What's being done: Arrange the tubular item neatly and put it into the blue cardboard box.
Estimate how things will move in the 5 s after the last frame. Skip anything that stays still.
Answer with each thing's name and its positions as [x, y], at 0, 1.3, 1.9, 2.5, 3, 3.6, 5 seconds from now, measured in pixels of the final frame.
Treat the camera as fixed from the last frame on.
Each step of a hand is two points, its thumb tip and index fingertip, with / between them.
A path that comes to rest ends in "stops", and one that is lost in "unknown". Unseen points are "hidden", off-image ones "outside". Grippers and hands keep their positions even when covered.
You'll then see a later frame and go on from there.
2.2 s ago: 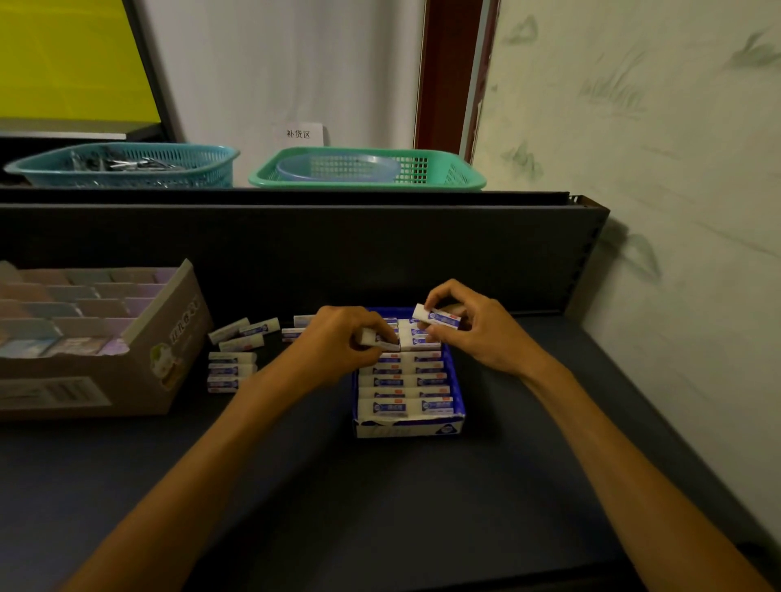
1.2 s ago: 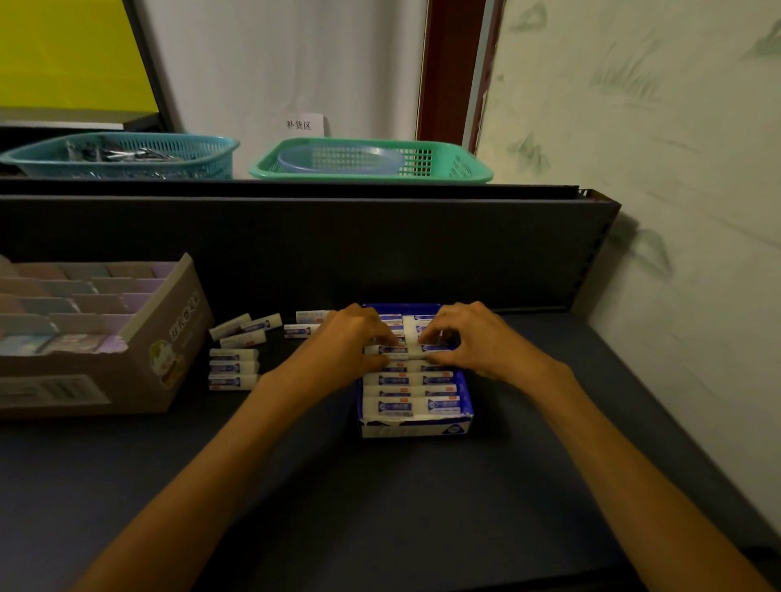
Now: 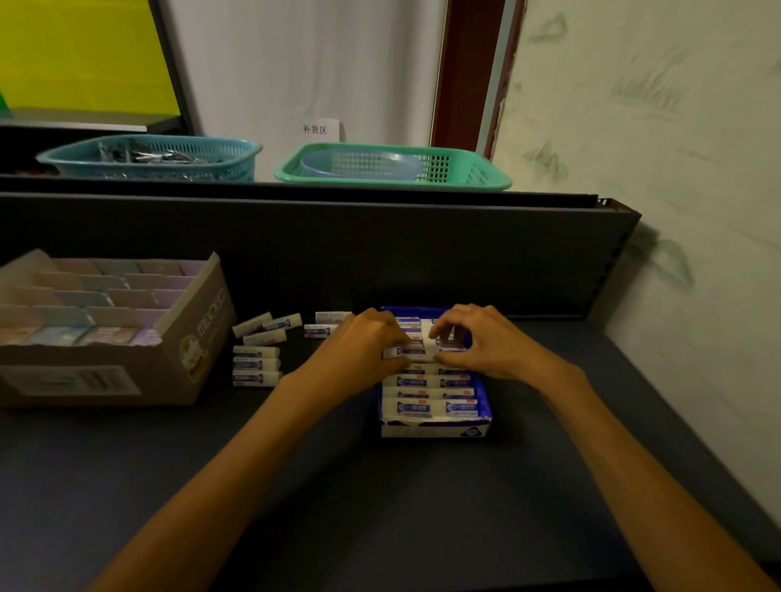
white glue stick tube: [256, 378] [252, 392] [276, 359] [350, 348] [400, 354] [406, 366] hidden
white glue stick tube: [321, 331] [312, 359] [345, 336] [429, 337] [463, 349] [451, 364] hidden
left hand: [411, 354]/[414, 331] [259, 386]/[270, 367] [289, 366]/[286, 341] [362, 358]/[369, 329] [403, 363]/[416, 331] [408, 367]/[420, 345] [307, 364]/[309, 327]
right hand: [435, 357]/[429, 336] [319, 360]/[313, 345] [353, 347]/[344, 328] [420, 354]/[422, 329] [453, 359]/[450, 336] [443, 368]/[436, 348] [361, 346]/[356, 313]

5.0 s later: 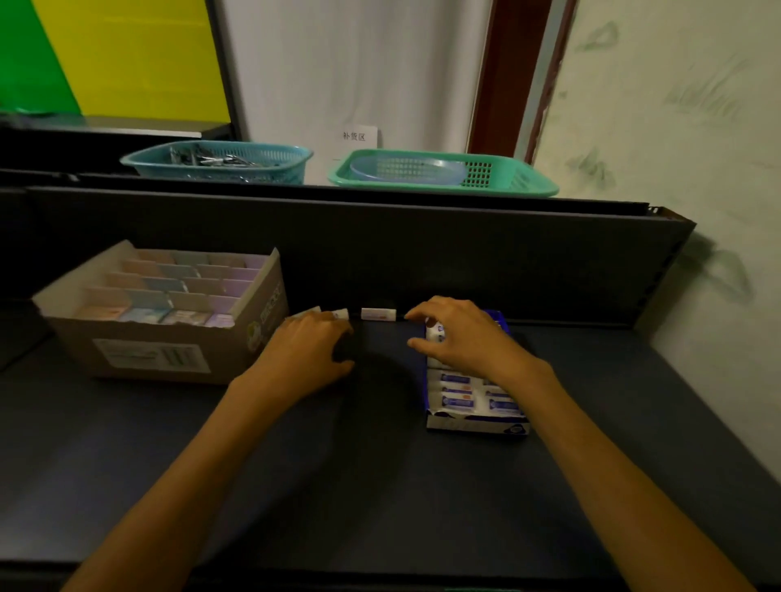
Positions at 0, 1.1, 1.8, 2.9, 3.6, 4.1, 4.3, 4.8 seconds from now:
white glue stick tube: hidden [329, 357] [352, 343] [421, 347] [439, 349] [446, 350] [450, 359] [450, 373]
white glue stick tube: [378, 315] [382, 341] [414, 335] [490, 344] [508, 346] [501, 348] [496, 365] [494, 375]
left hand: [357, 355]/[359, 321] [324, 361]/[340, 336] [361, 351]/[366, 335] [427, 354]/[439, 327] [446, 358]/[459, 327] [450, 359]/[460, 330] [455, 365]/[466, 339] [454, 377]/[465, 353]
right hand: [408, 341]/[402, 310] [383, 344]/[376, 325] [417, 343]/[407, 326] [482, 357]/[487, 332] [502, 358]/[510, 335] [499, 358]/[497, 336] [495, 368]/[489, 346] [492, 381]/[486, 360]

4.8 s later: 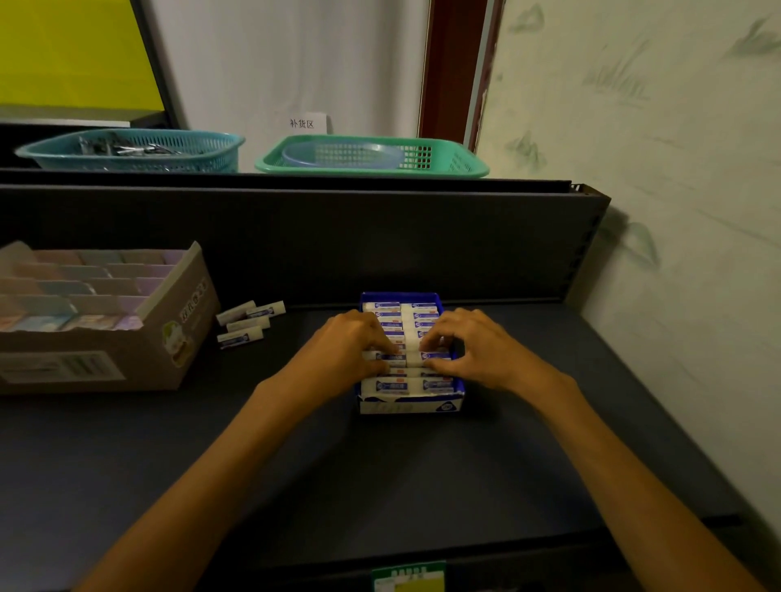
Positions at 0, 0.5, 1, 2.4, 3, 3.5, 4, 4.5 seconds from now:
white glue stick tube: [240, 337] [240, 337] [240, 337] [257, 345] [276, 331] [314, 332] [354, 336] [387, 358]
white glue stick tube: [266, 310] [266, 310] [266, 310] [293, 322] [323, 308] [385, 310] [424, 330] [435, 358]
left hand: [389, 361]/[400, 337] [388, 358]/[399, 343] [357, 337]/[361, 311] [259, 347]/[268, 319] [276, 339]/[285, 319] [317, 343]/[329, 318] [357, 347]/[365, 317] [388, 364]/[400, 337]
right hand: [427, 363]/[421, 342] [424, 364]/[418, 344] [397, 340]/[392, 318] [299, 321]/[290, 309] [328, 318]/[312, 300] [385, 328]/[381, 302] [417, 344]/[414, 319] [431, 366]/[423, 343]

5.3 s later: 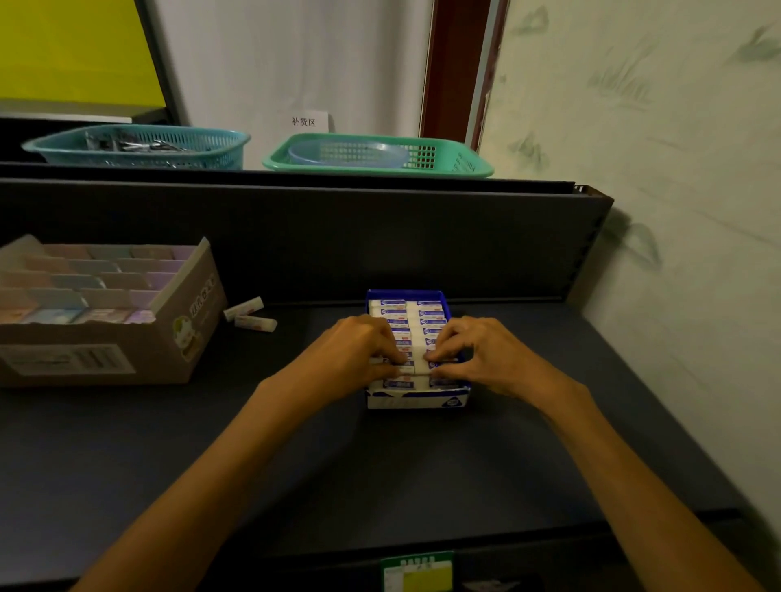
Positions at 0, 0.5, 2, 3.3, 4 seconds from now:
white glue stick tube: [255, 323] [255, 323] [251, 336] [340, 326] [374, 334]
white glue stick tube: [243, 309] [243, 309] [260, 309] [400, 318] [444, 324]
left hand: [397, 365]/[409, 348] [391, 358]/[399, 330] [246, 335]/[250, 320] [341, 335]/[351, 313] [380, 344]/[387, 316]
right hand: [437, 371]/[425, 353] [425, 356]/[419, 332] [268, 306]/[260, 302] [399, 332]/[390, 305] [435, 340]/[434, 315]

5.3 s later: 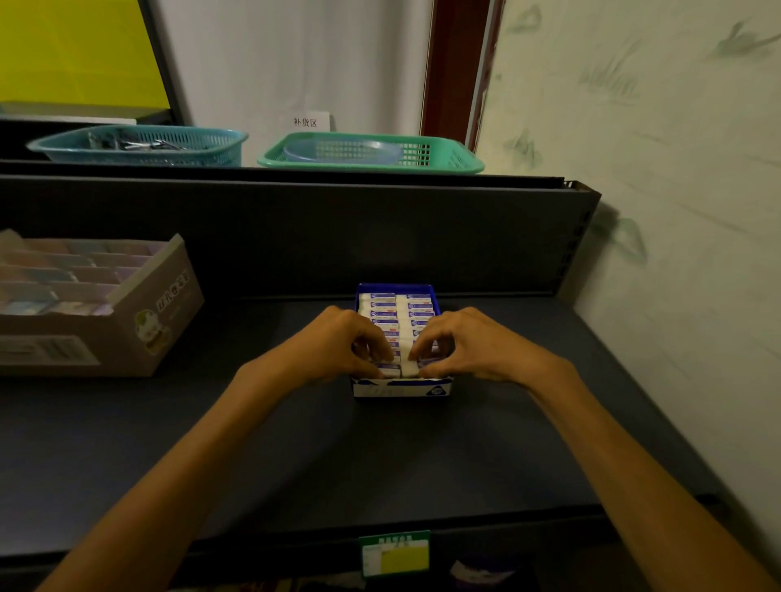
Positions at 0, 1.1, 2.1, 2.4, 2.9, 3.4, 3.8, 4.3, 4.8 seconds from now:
blue cardboard box: [400, 342] [400, 342] [400, 342] [400, 342] [400, 342] [400, 342] [400, 339] [353, 329] [314, 332]
left hand: [382, 368]/[394, 350] [375, 369]/[390, 354] [385, 353]/[385, 316] [386, 338]/[381, 300] [390, 330]/[385, 295] [378, 333]/[366, 294] [386, 384]/[367, 318] [335, 372]/[318, 312] [73, 369]/[51, 308]
right hand: [423, 368]/[408, 350] [429, 371]/[415, 360] [420, 348]/[410, 319] [411, 338]/[409, 301] [411, 329]/[407, 296] [420, 334]/[422, 294] [409, 399]/[426, 310] [365, 379]/[381, 296] [296, 383]/[334, 303]

